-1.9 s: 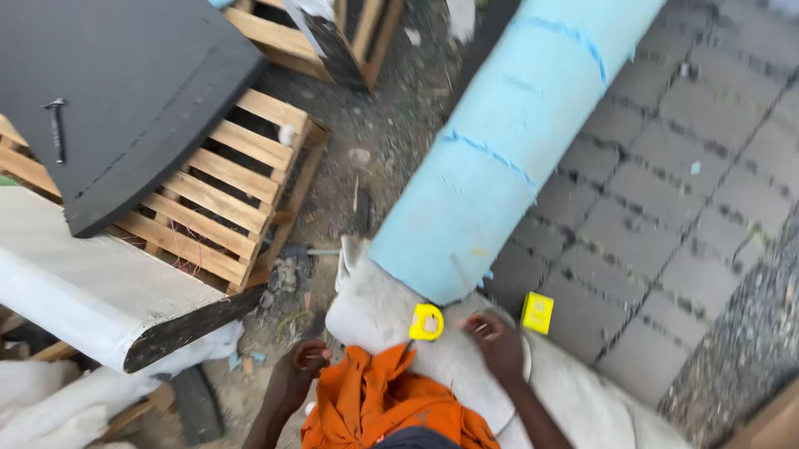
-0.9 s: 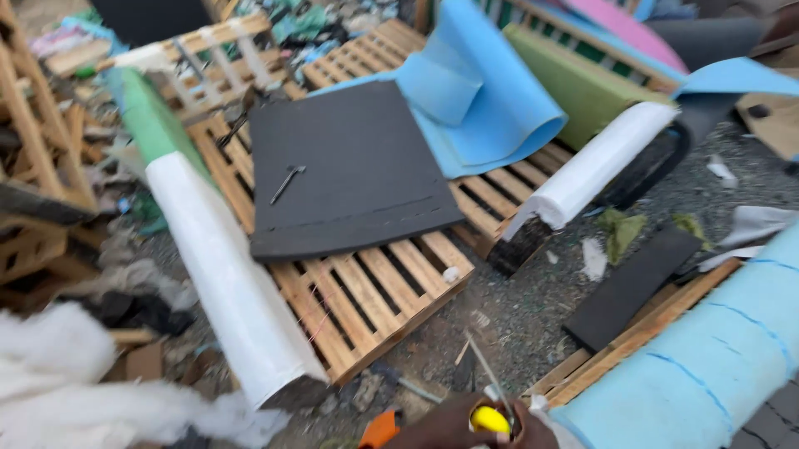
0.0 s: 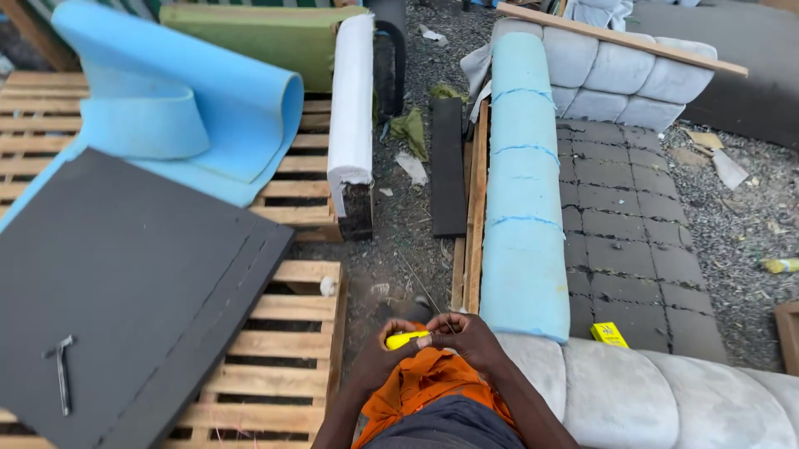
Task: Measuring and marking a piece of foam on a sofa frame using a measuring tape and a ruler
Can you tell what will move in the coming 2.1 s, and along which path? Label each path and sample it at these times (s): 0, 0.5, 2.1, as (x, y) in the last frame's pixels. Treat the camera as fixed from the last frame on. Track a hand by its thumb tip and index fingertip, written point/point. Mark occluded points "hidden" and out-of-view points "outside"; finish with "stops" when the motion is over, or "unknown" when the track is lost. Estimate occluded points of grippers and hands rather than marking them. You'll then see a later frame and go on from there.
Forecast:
yellow tape measure: (403, 339) (421, 255) (392, 99)
left hand: (425, 339)/(415, 335) (431, 233)/(428, 243) (399, 79)/(401, 83)
right hand: (423, 340)/(428, 332) (486, 215)/(485, 219) (489, 40)/(490, 45)

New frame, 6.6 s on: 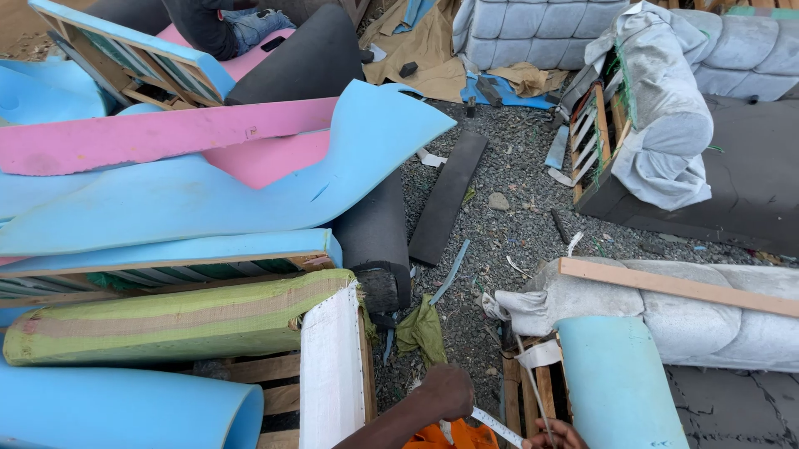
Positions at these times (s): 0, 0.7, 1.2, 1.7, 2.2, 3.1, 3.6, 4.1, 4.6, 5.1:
yellow tape measure: (469, 409) (478, 396) (488, 393) (493, 409) (489, 405) (481, 411) (483, 416) stops
thin metal blade (ruler): hidden (596, 403) (610, 384) (624, 397) (617, 392) (603, 397) (605, 410) (602, 417) stops
left hand: (466, 407)/(458, 414) (484, 397)/(483, 398) (498, 388)/(506, 396) (515, 411)/(519, 413) (506, 412)/(510, 409) (497, 414)/(501, 412) (499, 420)/(502, 420) (497, 427)/(499, 427) stops

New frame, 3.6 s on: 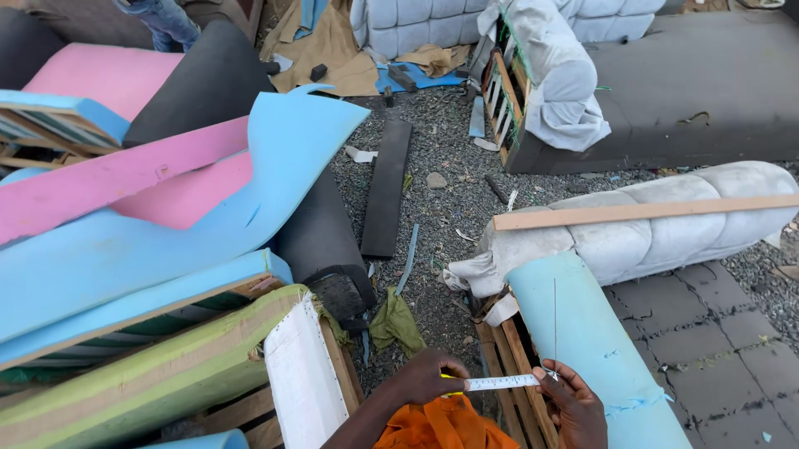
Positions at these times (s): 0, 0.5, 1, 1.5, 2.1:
thin metal blade (ruler): (556, 343) (555, 351) (554, 347) (556, 350) (577, 365)
left hand: (467, 383)/(471, 382) (468, 390)/(470, 389) (468, 389)/(471, 389) (469, 391)/(472, 389) (466, 398)/(460, 399)
right hand: (540, 368)/(543, 359) (539, 378)/(542, 367) (539, 377)/(542, 366) (541, 379)/(544, 368) (576, 397)/(557, 398)

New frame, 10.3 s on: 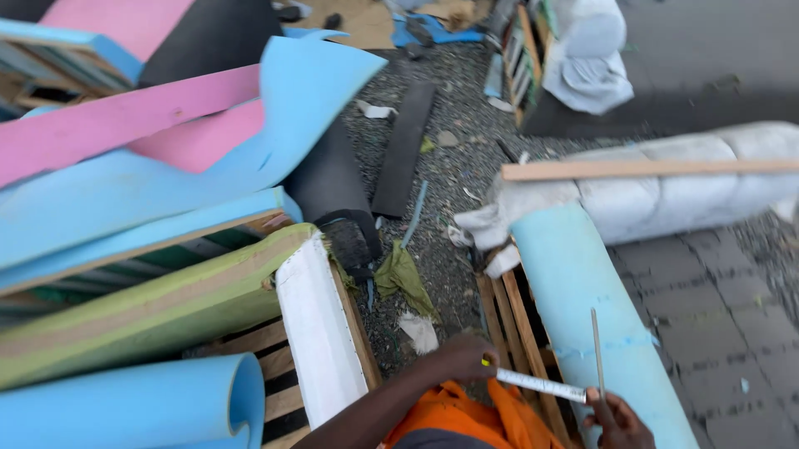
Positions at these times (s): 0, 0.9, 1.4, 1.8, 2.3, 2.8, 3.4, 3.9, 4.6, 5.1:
yellow tape measure: (488, 367) (525, 290) (607, 279) (611, 276) (582, 277) (585, 278) (592, 271) (591, 260) (613, 263) (612, 276)
thin metal blade (ruler): (599, 368) (688, 403) outside outside outside (604, 434) (622, 429) (631, 424) (642, 431) (688, 430)
left hand: (499, 372)/(495, 375) (525, 303)/(520, 297) (590, 285)/(589, 284) (590, 281)/(590, 282) (581, 285)/(581, 287) (584, 285)/(582, 286) (592, 280)/(590, 281) (592, 268)/(590, 269) (616, 272)/(610, 271) (614, 283)/(609, 282)
right hand: (592, 381)/(580, 403) (668, 411)/(662, 413) outside outside outside (585, 445)/(601, 446) (595, 441)/(615, 431) (609, 435)/(626, 425) (632, 439)/(642, 438) (689, 436)/(691, 436)

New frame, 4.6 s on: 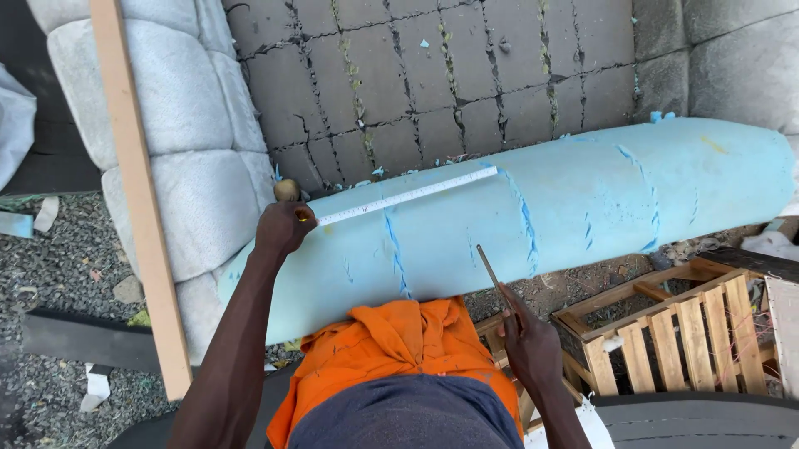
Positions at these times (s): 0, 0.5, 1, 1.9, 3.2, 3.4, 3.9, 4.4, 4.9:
yellow tape measure: (305, 220) (318, 199) (319, 204) (316, 202) (317, 199) (317, 199) (312, 194) (327, 188) (329, 192)
thin metal blade (ruler): (498, 287) (496, 236) (498, 178) (519, 187) (527, 178) (522, 180) (535, 177) (433, 166) (479, 149)
left hand: (316, 218)/(315, 220) (327, 198)/(327, 203) (327, 206)/(327, 206) (322, 203)/(325, 201) (324, 201)/(326, 201) (324, 201)/(326, 201) (320, 193)/(321, 195) (333, 186)/(333, 190) (337, 191)/(336, 194)
right hand: (507, 312)/(503, 284) (504, 252)/(500, 227) (492, 180)/(482, 167) (480, 178)/(481, 185) (482, 173)/(468, 171) (480, 175)/(470, 175) (482, 177)/(472, 175) (430, 169)/(421, 157) (451, 148)/(445, 148)

